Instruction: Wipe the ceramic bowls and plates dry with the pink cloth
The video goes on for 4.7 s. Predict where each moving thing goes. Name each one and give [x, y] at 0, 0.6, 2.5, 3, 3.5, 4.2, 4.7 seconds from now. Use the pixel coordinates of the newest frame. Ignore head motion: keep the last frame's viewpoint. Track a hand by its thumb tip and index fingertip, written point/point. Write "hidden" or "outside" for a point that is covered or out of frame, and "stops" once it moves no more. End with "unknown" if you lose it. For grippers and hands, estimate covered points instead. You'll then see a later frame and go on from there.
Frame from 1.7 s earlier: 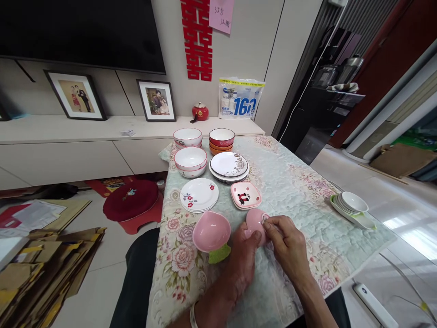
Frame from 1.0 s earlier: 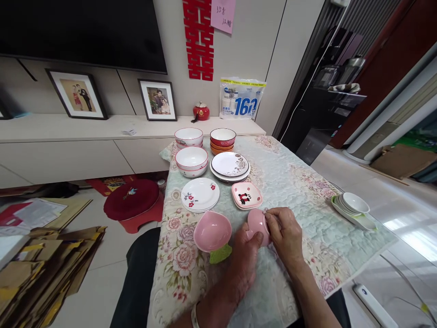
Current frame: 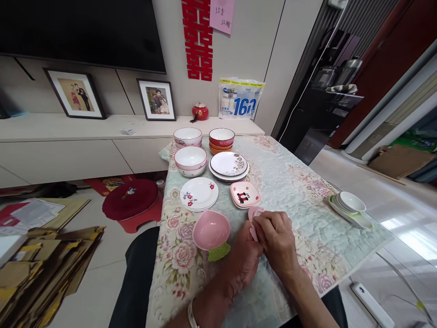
pink radish-shaped bowl with green leaf handle: [254, 220] [260, 223] [266, 232] [272, 239] [274, 236] [268, 228] [274, 228]
pale pink cloth: [257, 215] [259, 234] [273, 217] [266, 223] [290, 237] [286, 245] [292, 238]
left hand: [269, 252]/[267, 232] [257, 219]/[264, 224] [272, 232]/[276, 232] [277, 241]/[276, 246] [273, 237]/[276, 235] [259, 222]/[264, 225] [267, 227]/[261, 213]
right hand: [258, 222]/[255, 221] [264, 245]/[258, 243] [277, 223]/[271, 215] [269, 217]/[263, 224] [282, 209]/[275, 212] [285, 216]/[277, 210] [290, 218]/[289, 209]

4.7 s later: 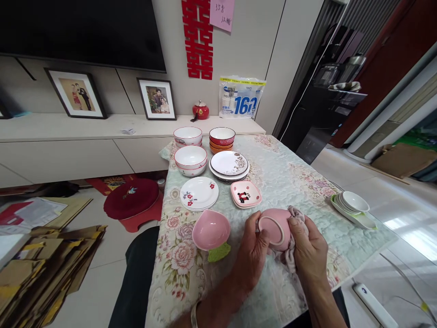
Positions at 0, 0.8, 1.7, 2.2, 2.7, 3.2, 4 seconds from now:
pink radish-shaped bowl with green leaf handle: [275, 229] [261, 229] [255, 236] [259, 228] [254, 227] [252, 225] [278, 226]
pale pink cloth: [294, 239] [273, 214] [261, 220] [274, 258] [265, 261] [266, 269] [266, 282]
left hand: [267, 228]/[262, 213] [260, 221]/[274, 209] [252, 215]/[268, 215] [264, 231]/[266, 217] [241, 212]/[266, 219] [230, 211]/[255, 205] [265, 232]/[257, 206]
right hand: [291, 218]/[290, 209] [269, 222]/[263, 206] [260, 237]/[250, 223] [268, 249]/[256, 237] [262, 266]/[258, 266] [259, 259]/[255, 235] [279, 234]/[279, 247]

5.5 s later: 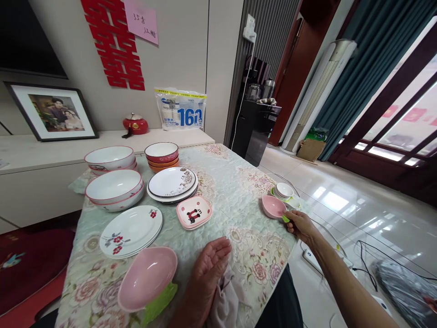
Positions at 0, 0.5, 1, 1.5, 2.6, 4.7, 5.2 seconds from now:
pink radish-shaped bowl with green leaf handle: [274, 208] [273, 208] [264, 214] stops
pink radish-shaped bowl with green leaf handle: [148, 280] [148, 280] [148, 280] [148, 280] [188, 247] [197, 262] [197, 265]
pale pink cloth: [227, 299] [227, 299] [227, 299] [227, 299] [227, 299] [203, 246] [200, 246]
left hand: [227, 252]/[227, 241] [228, 254]/[229, 244] [222, 262]/[232, 256] [120, 251]/[133, 241] [169, 227]/[188, 227] [192, 232]/[209, 231] [192, 239]/[205, 232]
right hand: [280, 210]/[288, 217] [287, 208]/[291, 217] [258, 247]/[260, 243] [176, 256]/[177, 252] [215, 245]/[210, 239] [209, 254]/[201, 253] [203, 243]/[190, 231]

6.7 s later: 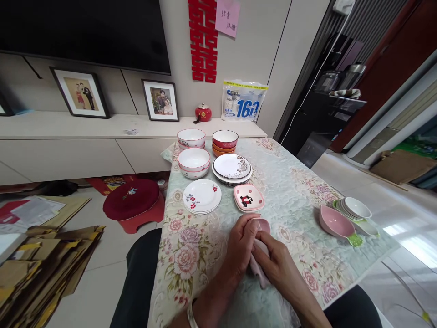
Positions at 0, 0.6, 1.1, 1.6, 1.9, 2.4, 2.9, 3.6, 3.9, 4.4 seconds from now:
pink radish-shaped bowl with green leaf handle: [260, 231] [255, 236] [261, 233] [259, 232] [261, 233] [259, 248] [258, 236] [254, 232] [252, 232] [259, 235]
pale pink cloth: [259, 260] [273, 236] [255, 262] [258, 264] [260, 259] [267, 234] [267, 236] [268, 240] [268, 242] [280, 241]
left hand: [255, 221]/[260, 218] [250, 215]/[254, 221] [257, 219]/[262, 221] [255, 220]/[261, 220] [257, 221]/[264, 222] [258, 221]/[265, 224] [257, 224]/[262, 218] [242, 218]/[251, 210] [243, 219]/[251, 210] [261, 230]/[257, 213]
right hand: [252, 244]/[245, 241] [273, 233]/[272, 228] [259, 248]/[248, 235] [254, 243]/[250, 242] [255, 244]/[254, 240] [268, 230]/[269, 224] [263, 235]/[264, 222] unknown

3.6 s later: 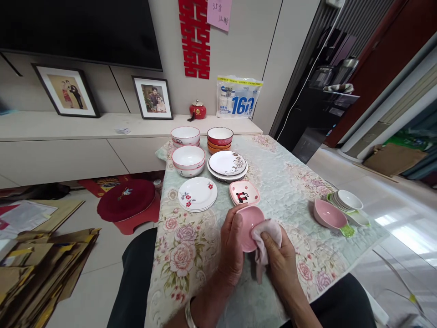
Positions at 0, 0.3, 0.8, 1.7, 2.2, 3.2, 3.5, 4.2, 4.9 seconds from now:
pink radish-shaped bowl with green leaf handle: [249, 227] [248, 227] [254, 230] [260, 232] [257, 237] [253, 233] [255, 228] [255, 237] [254, 223]
pale pink cloth: [264, 235] [264, 237] [276, 235] [281, 227] [271, 220] [256, 227] [263, 236] [253, 236] [261, 268]
left hand: [238, 214]/[247, 206] [239, 215]/[246, 206] [256, 225]/[253, 209] [260, 237]/[257, 214] [255, 241]/[258, 216] [259, 248]/[260, 217] [258, 243]/[258, 216] [259, 227]/[262, 216] [244, 212]/[250, 206]

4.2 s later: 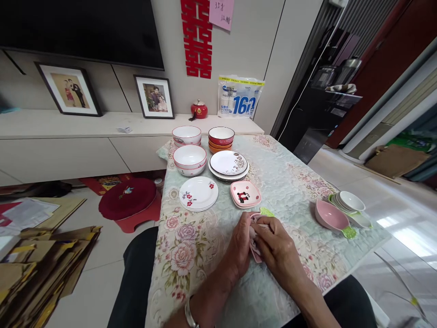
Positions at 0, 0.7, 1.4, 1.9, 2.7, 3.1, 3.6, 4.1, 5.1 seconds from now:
pink radish-shaped bowl with green leaf handle: [256, 237] [255, 223] [258, 240] [259, 235] [264, 240] [272, 255] [263, 249] [261, 245] [261, 238]
pale pink cloth: [254, 236] [262, 269] [267, 229] [273, 233] [286, 239] [301, 254] [285, 244] [276, 234] [279, 221]
left hand: [260, 227]/[263, 217] [245, 212]/[251, 206] [265, 231]/[263, 219] [258, 237]/[261, 216] [256, 234]/[263, 220] [277, 249]/[280, 239] [261, 222]/[278, 239] [258, 221]/[268, 225] [256, 219]/[267, 225]
right hand: [260, 233]/[247, 226] [252, 240]/[249, 240] [268, 216]/[268, 212] [273, 214]/[270, 210] [282, 210]/[279, 213] [288, 219]/[281, 217] [271, 218]/[270, 218] [266, 215]/[264, 216] [276, 219]/[271, 214]

